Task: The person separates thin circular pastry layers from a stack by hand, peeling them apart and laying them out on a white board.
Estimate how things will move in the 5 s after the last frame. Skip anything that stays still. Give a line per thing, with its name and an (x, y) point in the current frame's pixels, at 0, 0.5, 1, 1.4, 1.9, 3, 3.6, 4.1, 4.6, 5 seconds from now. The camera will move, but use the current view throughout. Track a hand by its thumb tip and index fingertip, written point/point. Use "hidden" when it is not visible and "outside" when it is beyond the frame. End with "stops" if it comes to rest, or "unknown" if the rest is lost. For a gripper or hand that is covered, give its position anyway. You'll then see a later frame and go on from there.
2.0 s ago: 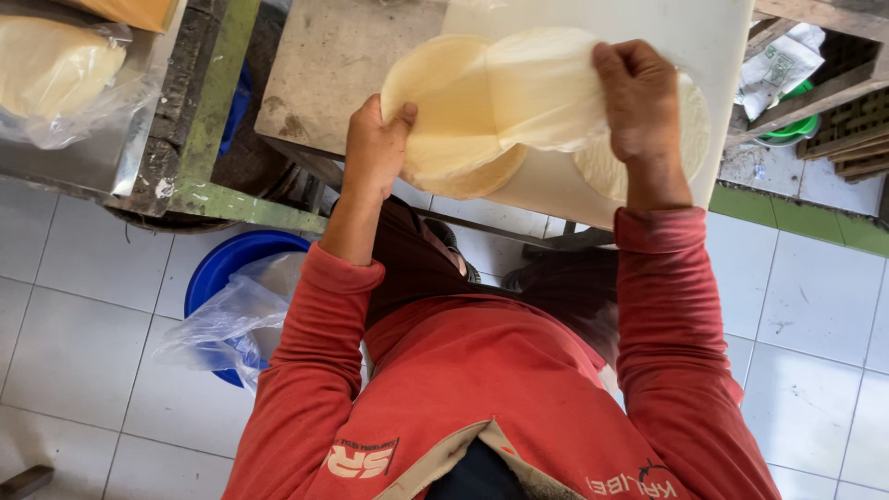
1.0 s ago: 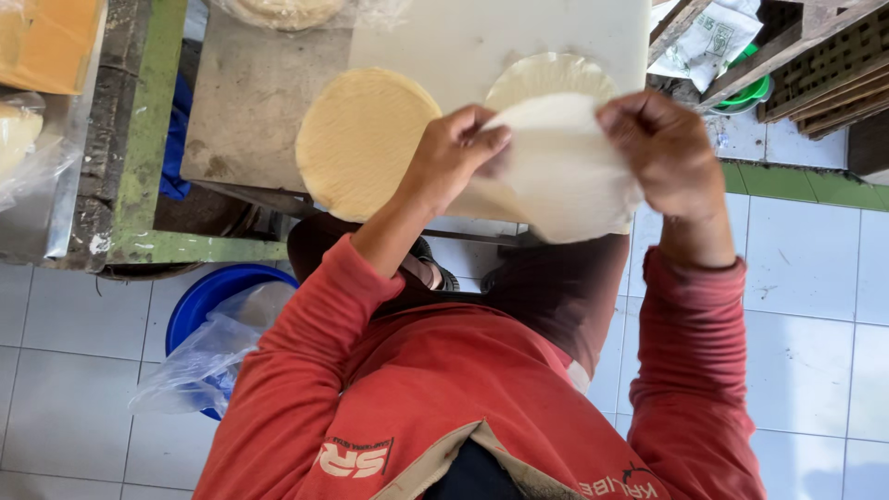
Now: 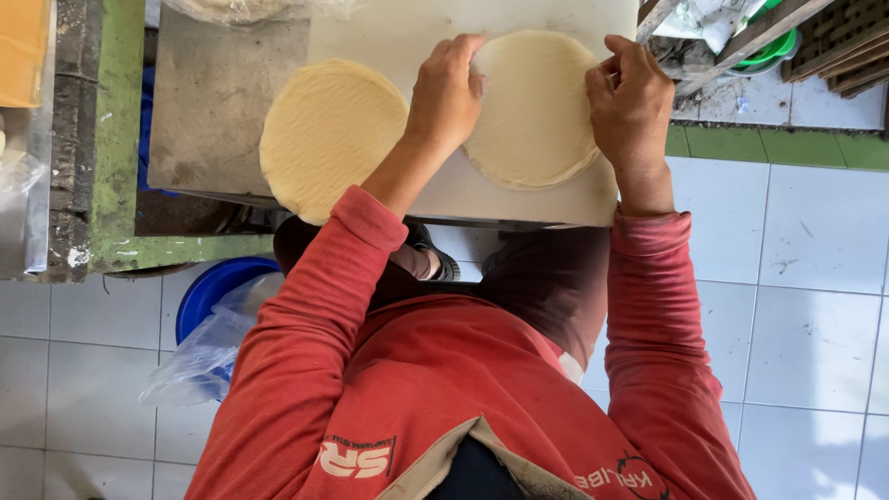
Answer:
thin round pastry sheet: (532, 110) (532, 110) (535, 114) (530, 112) (529, 110) (532, 114) (531, 119) (552, 93) stops
thin round pastry sheet: (333, 139) (333, 139) (333, 139) (333, 139) (333, 139) (333, 139) (333, 139) (333, 139) (311, 147) (304, 152)
left hand: (476, 76)/(477, 43) (472, 94)/(477, 43) (480, 107)/(483, 79) (521, 195)/(518, 175) (520, 179)/(517, 174) (514, 182)/(512, 181) (520, 196)/(519, 189) (333, 225)/(324, 218) (300, 213)/(305, 200) (297, 211)/(313, 203)
right hand: (594, 71)/(608, 41) (584, 105)/(602, 54) (583, 136)/(611, 74) (570, 153)/(577, 115) (582, 141)/(588, 112) (576, 130)/(584, 106) (510, 127)/(489, 94) (437, 139)/(456, 75) (308, 217)/(304, 205) (299, 214)/(301, 204)

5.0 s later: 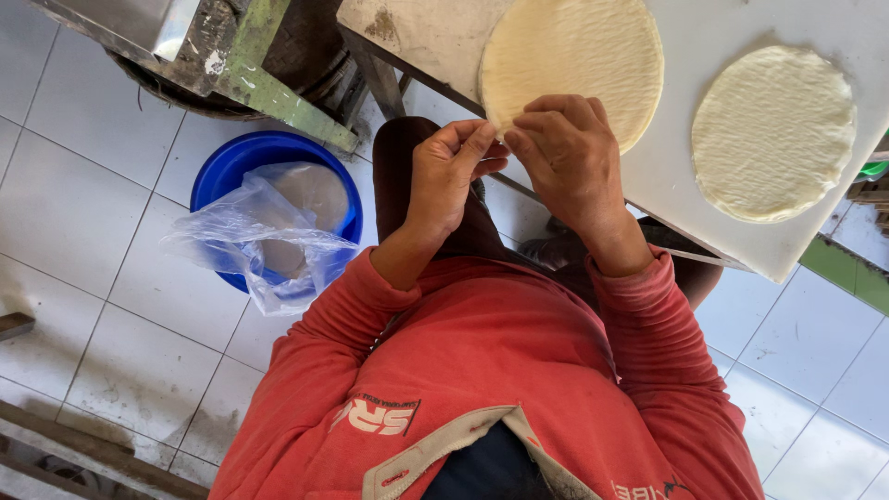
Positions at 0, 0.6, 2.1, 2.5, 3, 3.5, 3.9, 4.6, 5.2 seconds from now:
thin round pastry sheet: (571, 72) (574, 69) (606, 50) (609, 46) (605, 40) (593, 32) (615, 26) (596, 38) (632, 40)
left hand: (486, 129)/(496, 129) (509, 118)/(510, 115) (523, 85)/(486, 35) (533, 78)/(531, 44) (527, 76)/(524, 47) (531, 32)/(531, 40) (542, 35)/(536, 27) (551, 23)/(550, 20) (535, 16)/(520, 26)
right hand: (509, 132)/(519, 123) (531, 105)/(528, 104) (564, 82)/(567, 76) (567, 76)/(560, 56) (556, 46)/(554, 42) (561, 38)/(563, 38) (556, 24)/(563, 17) (564, 12)/(570, 25) (716, 13)/(692, 33)

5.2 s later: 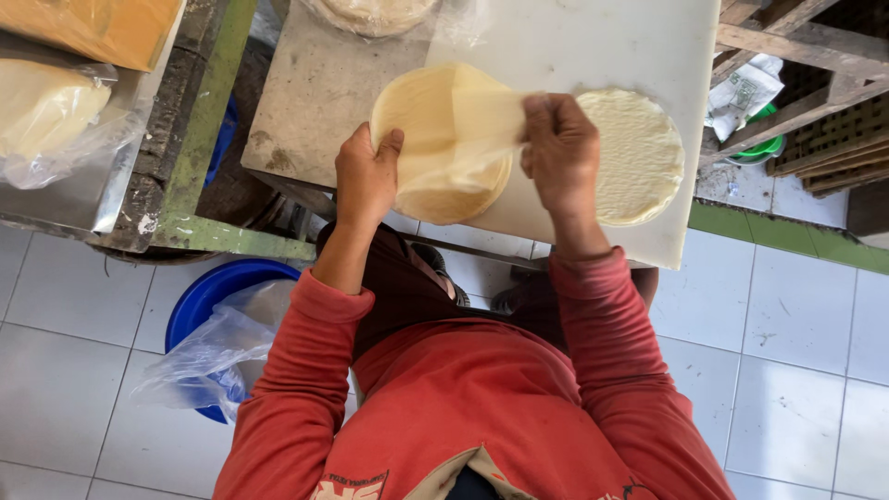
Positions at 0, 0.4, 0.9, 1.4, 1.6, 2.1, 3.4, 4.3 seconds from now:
thin round pastry sheet: (475, 132) (539, 144) (620, 168) (646, 208) (645, 224) (632, 218) (612, 184) (595, 165)
thin round pastry sheet: (414, 128) (441, 136) (451, 152) (464, 155) stops
left hand: (400, 126)/(395, 133) (410, 130)/(397, 135) (410, 133)/(378, 111) (627, 193)/(639, 142) (610, 229)/(611, 209) (600, 205)/(603, 163) (591, 109)/(595, 93) (554, 112)/(555, 93)
right hand: (533, 99)/(524, 114) (616, 120)/(605, 128) (725, 138)/(706, 148) (717, 167)/(711, 167) (704, 199)/(698, 194) (685, 196)/(687, 190) (681, 147)/(686, 139) (652, 172)/(675, 124)

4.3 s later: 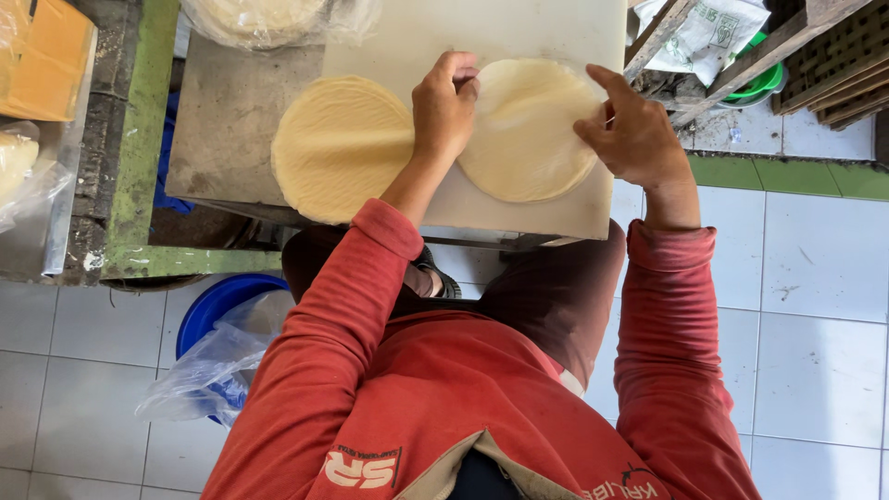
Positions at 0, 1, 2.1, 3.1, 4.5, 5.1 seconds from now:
thin round pastry sheet: hidden hidden hidden hidden (360, 168) (367, 142)
thin round pastry sheet: (343, 149) (343, 149) (343, 149) (343, 149) (361, 168) (371, 141)
left hand: (473, 81)/(470, 60) (464, 76)/(467, 65) (469, 79)/(466, 53) (478, 187)/(469, 154) (286, 99)/(287, 51) (323, 151)/(315, 122)
right hand: (579, 127)/(595, 70) (587, 128)/(610, 91) (583, 133)/(610, 99) (561, 151)/(575, 125) (392, 125)/(376, 114) (311, 91)/(310, 90)

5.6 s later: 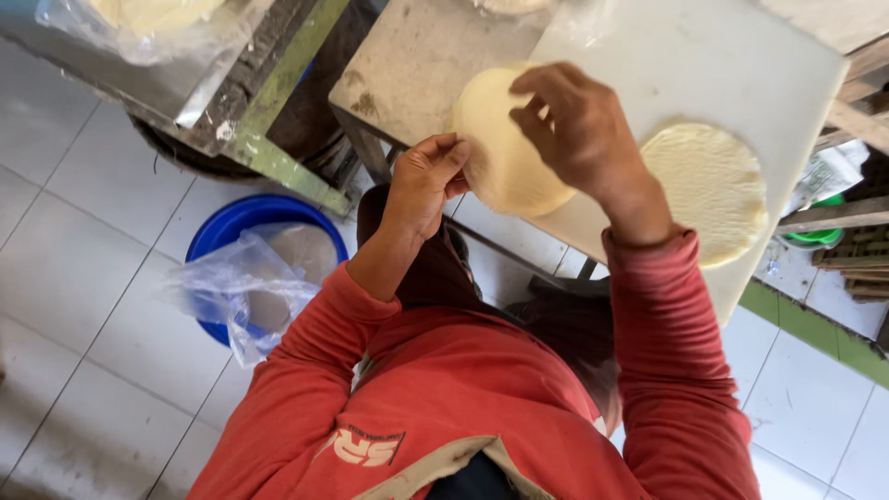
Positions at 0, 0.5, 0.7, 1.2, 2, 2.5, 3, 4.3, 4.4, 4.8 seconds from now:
thin round pastry sheet: (514, 142) (519, 134) (517, 140) (522, 140) (544, 139) (533, 145) (533, 154) (568, 171) (579, 166) (602, 174)
thin round pastry sheet: (511, 142) (499, 130) (501, 137) (506, 137) (526, 142) (509, 144) (515, 152) (528, 168) (529, 156) (521, 146)
left hand: (466, 142)/(475, 137) (479, 173)/(484, 160) (486, 175)/(489, 163) (494, 183)/(499, 170) (499, 193)/(508, 172) (505, 177)/(499, 157) (507, 172)/(508, 162) (522, 124)/(537, 130) (512, 113)/(529, 116) (494, 75)/(515, 80)
right hand: (512, 98)/(515, 88) (494, 181)/(509, 173) (502, 184)/(507, 182) (507, 182)/(508, 181) (531, 166)/(534, 170) (504, 176)/(515, 167) (521, 170)/(535, 153) (603, 138)/(586, 142) (622, 138)/(604, 142) (673, 147)/(655, 151)

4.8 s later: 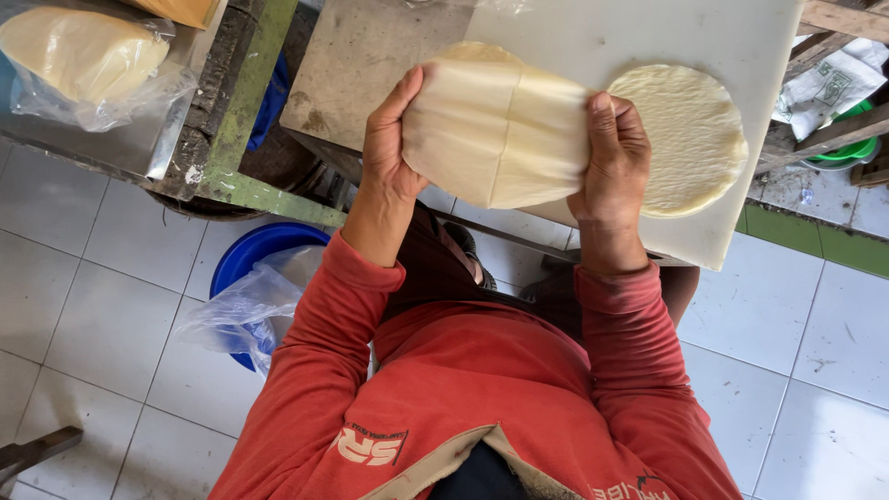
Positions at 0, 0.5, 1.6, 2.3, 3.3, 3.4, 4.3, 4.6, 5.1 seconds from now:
thin round pastry sheet: (545, 142) (600, 131) (652, 182) (726, 72) (640, 142) (641, 142) (702, 180) (702, 180) hidden
thin round pastry sheet: (456, 132) (470, 122) (458, 119) (458, 119) (458, 119) (458, 119) (527, 153) (548, 208) (620, 160)
left hand: (410, 69)/(433, 69) (413, 65)/(428, 65) (670, 145)/(679, 126) unknown
right hand: (606, 100)/(592, 108) (693, 117)/(674, 124) (751, 141)/(734, 136) (823, 68)/(809, 70) (661, 211)/(669, 193) (664, 206)/(673, 189) (511, 275)/(572, 239) (571, 262)/(593, 246) (683, 154)/(715, 127)

